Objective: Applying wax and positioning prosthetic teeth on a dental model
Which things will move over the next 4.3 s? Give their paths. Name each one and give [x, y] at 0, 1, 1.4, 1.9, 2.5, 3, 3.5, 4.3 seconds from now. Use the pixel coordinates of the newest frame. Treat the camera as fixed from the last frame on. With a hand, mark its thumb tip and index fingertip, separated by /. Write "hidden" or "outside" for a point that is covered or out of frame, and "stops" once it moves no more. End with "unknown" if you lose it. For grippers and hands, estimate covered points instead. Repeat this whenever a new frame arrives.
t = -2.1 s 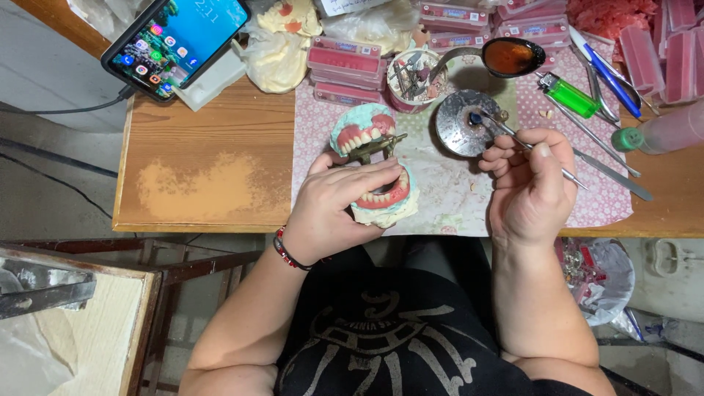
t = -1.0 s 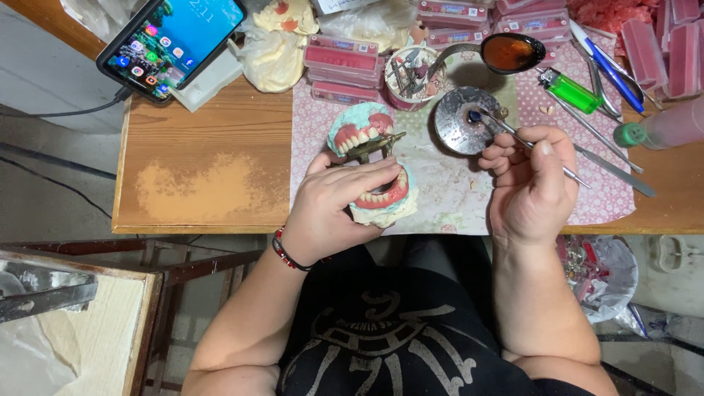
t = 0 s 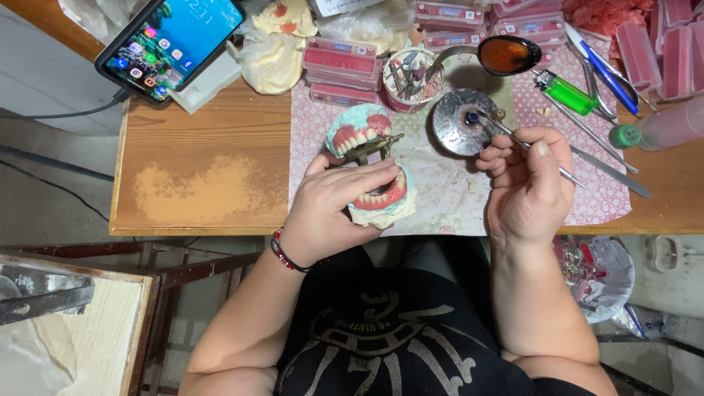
metal wax spatula: [530, 148] [524, 165] [435, 249] [431, 245] [432, 245] [435, 248] [429, 252] [438, 240]
left hand: [377, 218]/[398, 174] [390, 219]/[395, 175] stops
right hand: [535, 146]/[523, 136] [527, 159]/[510, 138] [425, 248]/[419, 238] [423, 244]/[413, 234] [420, 241]/[412, 233] [426, 252]/[414, 237] [419, 245]/[407, 238] [434, 244]/[420, 229]

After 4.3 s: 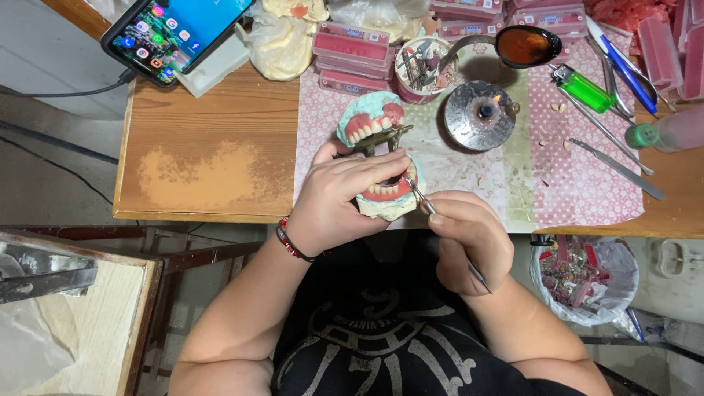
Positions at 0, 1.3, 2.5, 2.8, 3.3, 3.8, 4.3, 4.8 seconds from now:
metal wax spatula: [448, 234] [438, 245] [615, 100] [593, 126] [546, 153] stops
left hand: [396, 210]/[407, 164] [396, 211]/[407, 163] [380, 211]/[406, 166] [378, 208]/[407, 167] [373, 208]/[406, 166] [394, 216]/[403, 159] [401, 228]/[391, 159] [400, 226]/[391, 163]
right hand: [443, 238]/[430, 222] [428, 244]/[415, 230] [608, 89]/[593, 83] [580, 175]/[593, 99] [500, 177]/[497, 173] [483, 181]/[485, 171] [491, 176]/[491, 172] [482, 180]/[484, 169]

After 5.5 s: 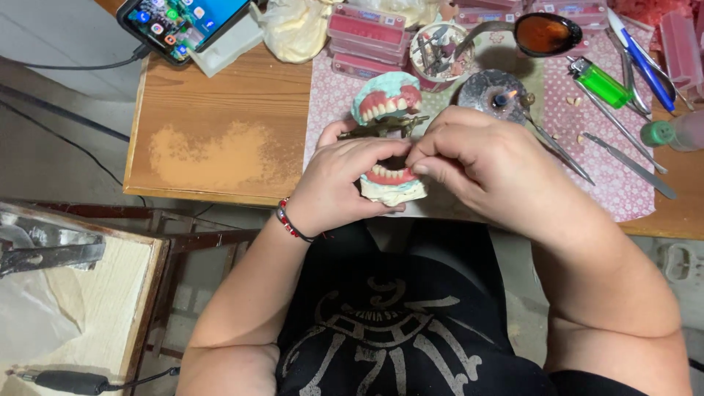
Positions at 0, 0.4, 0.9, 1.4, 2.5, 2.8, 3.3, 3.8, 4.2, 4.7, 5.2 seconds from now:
right hand: [414, 165]/[413, 164] [407, 166]/[411, 166] [418, 182]/[413, 167] [411, 169]/[406, 155] [408, 176]/[415, 173] stops

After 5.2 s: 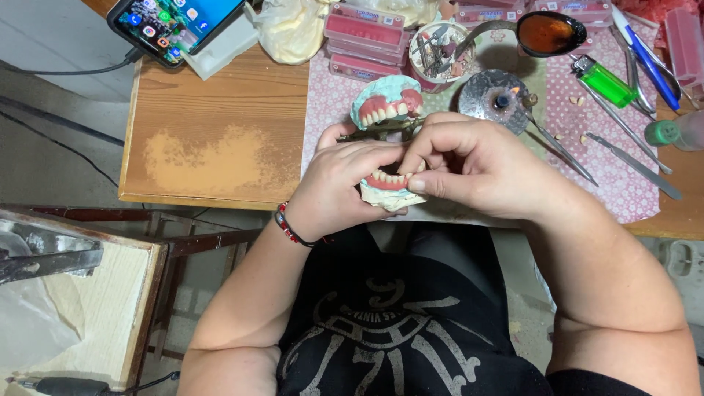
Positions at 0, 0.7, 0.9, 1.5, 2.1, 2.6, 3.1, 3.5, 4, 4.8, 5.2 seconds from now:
dental model on metal articulator: [388, 142] [390, 142] [391, 142] [388, 145] [392, 165] [390, 167] [390, 163] [386, 153] stops
left hand: [405, 203]/[407, 155] [405, 202]/[408, 155] [407, 203]/[407, 155] [331, 99]/[337, 49] [371, 142]/[410, 106] [375, 149]/[411, 114] [366, 129]/[405, 98] [330, 168]/[324, 118] [398, 204]/[392, 170] [412, 213]/[386, 177] [412, 210]/[386, 178]
right hand: [408, 185]/[403, 177] [408, 187]/[406, 177] [408, 187]/[409, 178] [403, 221]/[432, 123] [401, 222]/[443, 117] [402, 227]/[442, 122] [398, 229]/[435, 134] [429, 183]/[437, 158] [409, 186]/[403, 178] [409, 187]/[411, 182] [406, 187]/[411, 184]

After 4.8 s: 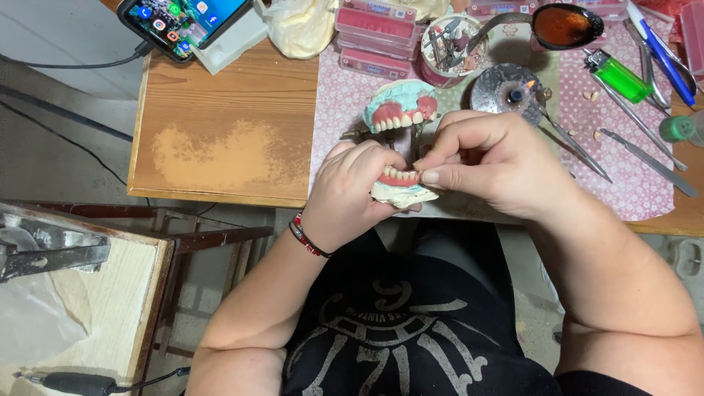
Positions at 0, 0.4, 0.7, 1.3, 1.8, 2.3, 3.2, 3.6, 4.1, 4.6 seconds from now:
left hand: [423, 207]/[398, 170] [423, 204]/[398, 171] [423, 202]/[397, 171] [421, 204]/[396, 171] [423, 206]/[396, 170] [399, 189]/[397, 169] [398, 190]/[396, 170] [404, 187]/[394, 170] [405, 190]/[395, 172] [415, 201]/[397, 170]

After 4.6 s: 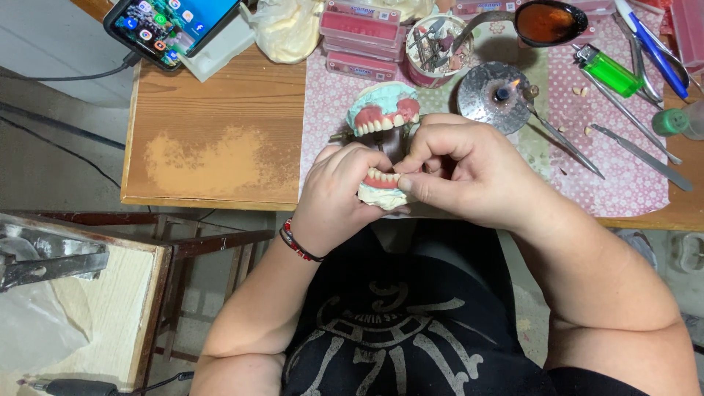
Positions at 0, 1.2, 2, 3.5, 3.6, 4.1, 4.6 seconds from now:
dental model on metal articulator: [384, 145] [393, 160] [387, 156] [374, 159] [373, 160] [372, 146] [368, 141]
left hand: [404, 202]/[385, 171] [377, 143]/[412, 104] [363, 125]/[409, 99] [351, 141]/[398, 106] [355, 139]/[397, 108] [347, 98]/[385, 75] [359, 225]/[324, 164]
right hand: [399, 185]/[405, 179] [394, 219]/[428, 120] [390, 219]/[424, 116] [381, 220]/[414, 114] [379, 218]/[408, 115] [383, 213]/[410, 119] [405, 169]/[394, 160]

